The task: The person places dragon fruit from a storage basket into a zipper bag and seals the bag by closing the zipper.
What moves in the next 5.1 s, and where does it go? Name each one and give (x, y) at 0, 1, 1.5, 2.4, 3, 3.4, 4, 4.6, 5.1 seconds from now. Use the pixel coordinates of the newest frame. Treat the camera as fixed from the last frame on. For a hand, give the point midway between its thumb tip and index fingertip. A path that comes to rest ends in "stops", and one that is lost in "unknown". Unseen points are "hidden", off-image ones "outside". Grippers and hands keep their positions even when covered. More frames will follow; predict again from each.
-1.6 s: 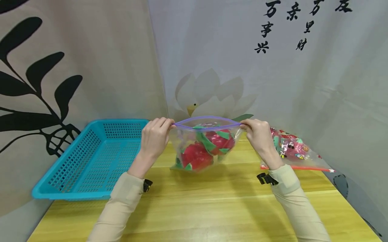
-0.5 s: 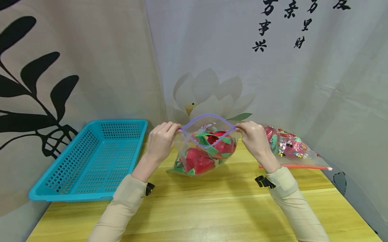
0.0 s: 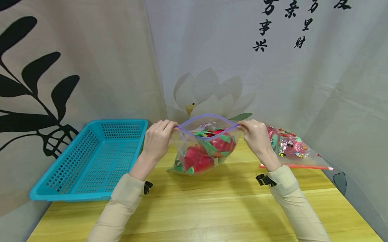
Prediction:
purple-zipper bag of dragon fruit: (205, 146) (208, 144) (209, 146) (210, 147) (211, 149) (212, 150) (213, 152) (214, 155) (214, 158)
left hand: (174, 127) (172, 128) (192, 137) (191, 135) (179, 141) (176, 140) (178, 136) (189, 139) (195, 139)
right hand: (233, 125) (233, 122) (232, 123) (235, 124) (238, 127) (241, 127) (248, 131) (239, 131) (202, 136)

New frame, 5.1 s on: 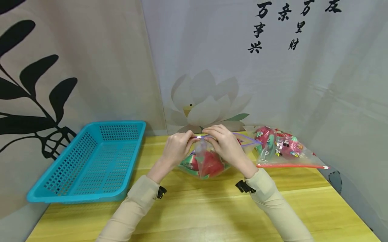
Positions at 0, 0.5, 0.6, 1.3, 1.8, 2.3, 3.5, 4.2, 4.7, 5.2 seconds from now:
purple-zipper bag of dragon fruit: (211, 157) (210, 159) (211, 159) (211, 160) (212, 162) (213, 164) (209, 161) (207, 160) stops
right hand: (200, 136) (194, 138) (194, 138) (204, 143) (208, 149) (210, 153) (210, 147) (207, 144) (202, 145) (200, 147)

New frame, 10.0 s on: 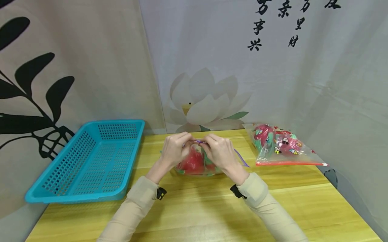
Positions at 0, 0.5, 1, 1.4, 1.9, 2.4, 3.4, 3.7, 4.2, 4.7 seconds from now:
purple-zipper bag of dragon fruit: (202, 159) (202, 159) (198, 156) (196, 156) (197, 158) (195, 165) (197, 184) (196, 177) (195, 161) (195, 151)
left hand: (190, 141) (187, 142) (179, 140) (175, 140) (166, 148) (165, 178) (189, 206) (186, 197) (184, 178) (183, 167)
right hand: (197, 143) (199, 144) (213, 150) (219, 153) (236, 157) (237, 173) (220, 189) (217, 183) (214, 169) (212, 161)

